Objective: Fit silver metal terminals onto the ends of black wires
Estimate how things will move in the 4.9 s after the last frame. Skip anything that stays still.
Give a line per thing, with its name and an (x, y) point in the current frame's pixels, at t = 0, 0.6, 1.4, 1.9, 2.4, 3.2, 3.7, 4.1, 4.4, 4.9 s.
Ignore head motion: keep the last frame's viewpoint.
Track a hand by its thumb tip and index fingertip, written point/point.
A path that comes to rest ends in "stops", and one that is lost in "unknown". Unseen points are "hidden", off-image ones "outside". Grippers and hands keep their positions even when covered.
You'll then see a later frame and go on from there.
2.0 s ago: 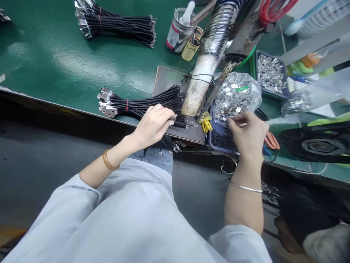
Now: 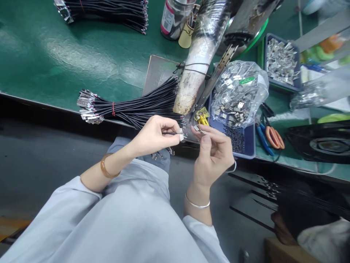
silver metal terminal: (182, 131) (187, 126) (188, 124) (190, 126) (189, 124) (190, 126) (189, 126) (189, 125) (189, 128) (185, 156)
left hand: (182, 139)/(177, 143) (184, 130)/(182, 135) (183, 126)/(187, 130) (181, 130)/(186, 133) (183, 125)/(188, 128) (182, 129)/(186, 132) (182, 128)/(186, 129) (182, 128)/(187, 129) (182, 131)/(185, 131) (189, 156)/(180, 156)
right hand: (203, 135)/(200, 134) (195, 133)/(196, 136) (187, 132)/(186, 137) (193, 129)/(192, 132) (190, 128)/(191, 132) (191, 130)/(192, 134) (190, 129)/(190, 133) (189, 129)/(188, 134) (189, 134)/(189, 139) (216, 124)/(218, 132)

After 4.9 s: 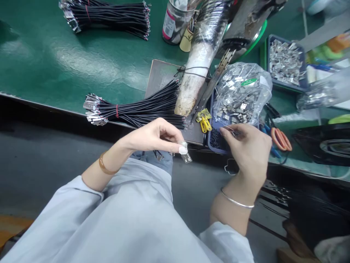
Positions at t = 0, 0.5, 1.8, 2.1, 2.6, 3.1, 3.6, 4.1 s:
black wire: (171, 140) (183, 146) (171, 131) (173, 132) (172, 136) (173, 136) (173, 138) (173, 132)
silver metal terminal: (186, 156) (193, 146) (191, 133) (189, 134) (188, 136) (188, 134) (191, 140) (192, 135)
left hand: (190, 157)/(182, 156) (179, 143)/(181, 151) (183, 135)/(180, 140) (182, 135)/(179, 140) (180, 138)/(179, 143) (180, 138)/(179, 143) (185, 140)/(185, 145) (187, 135)/(186, 139)
right hand: (219, 125)/(221, 134) (222, 121)/(228, 131) (223, 126)/(226, 129) (190, 137)/(189, 137) (190, 135)/(189, 139) (189, 134)/(187, 140) (195, 135)/(193, 137) (222, 143)/(225, 140)

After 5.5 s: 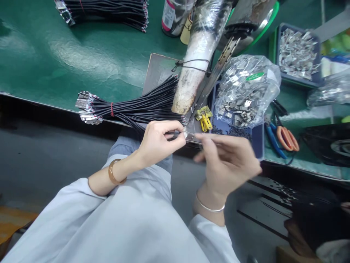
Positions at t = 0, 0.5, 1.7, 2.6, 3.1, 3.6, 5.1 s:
black wire: hidden (164, 119) (170, 133) (169, 133) (169, 130) (170, 126) (169, 130)
silver metal terminal: hidden hidden (186, 130) (188, 131) (188, 127) stops
left hand: (179, 135)/(183, 139) (166, 121)/(167, 126) (181, 135)/(181, 138) (181, 135)/(179, 138) (181, 129)/(182, 136) (184, 125)/(185, 130) (181, 127)/(185, 133)
right hand: (205, 137)/(205, 140) (233, 125)/(238, 127) (187, 134)/(185, 134) (200, 144)/(195, 142) (190, 134)/(190, 138) (189, 130)/(188, 135) (188, 132)/(188, 137)

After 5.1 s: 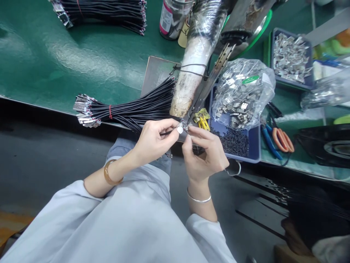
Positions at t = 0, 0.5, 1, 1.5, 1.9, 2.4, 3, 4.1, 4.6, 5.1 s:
black wire: (167, 132) (168, 132) (168, 130) (168, 129) (169, 128) (170, 127) (169, 132) (168, 130) (162, 139) (167, 149)
silver metal terminal: (185, 127) (188, 130) (190, 128) (190, 127) (189, 127) (191, 128) (187, 132) (185, 127) (180, 149) (181, 162)
left hand: (179, 130)/(183, 136) (179, 131)/(182, 137) (180, 129)/(184, 134) (181, 127)/(185, 133) (181, 127)/(186, 132) (182, 127)/(187, 131) (181, 134)/(181, 137) (180, 129)/(181, 130) (177, 147)/(172, 150) (184, 164)/(172, 164)
right hand: (186, 135)/(186, 139) (187, 134)/(189, 138) (187, 132)/(189, 137) (187, 130)/(188, 135) (188, 131)/(187, 138) (188, 130)/(186, 135) (188, 136)/(188, 141) (183, 131)/(184, 137) (252, 144)/(237, 144) (214, 131)/(224, 133)

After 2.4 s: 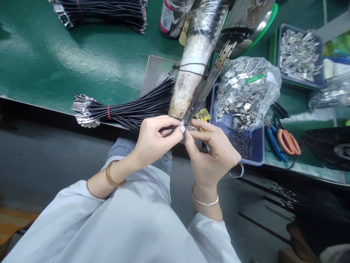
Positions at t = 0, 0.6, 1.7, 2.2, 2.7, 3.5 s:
black wire: (169, 128) (168, 133) (167, 131) (161, 140) (165, 150) (168, 138)
silver metal terminal: (190, 129) (186, 133) (184, 128) (179, 150) (179, 164) (184, 134)
left hand: (181, 128)/(186, 132) (180, 135)/(180, 138) (179, 130)/(180, 131) (175, 148)/(171, 151) (182, 166)/(170, 166) (177, 139)/(173, 144)
right hand: (187, 131)/(185, 137) (187, 137)/(187, 143) (182, 132)/(183, 139) (253, 146)/(238, 145) (215, 132)/(225, 134) (188, 134)/(183, 142)

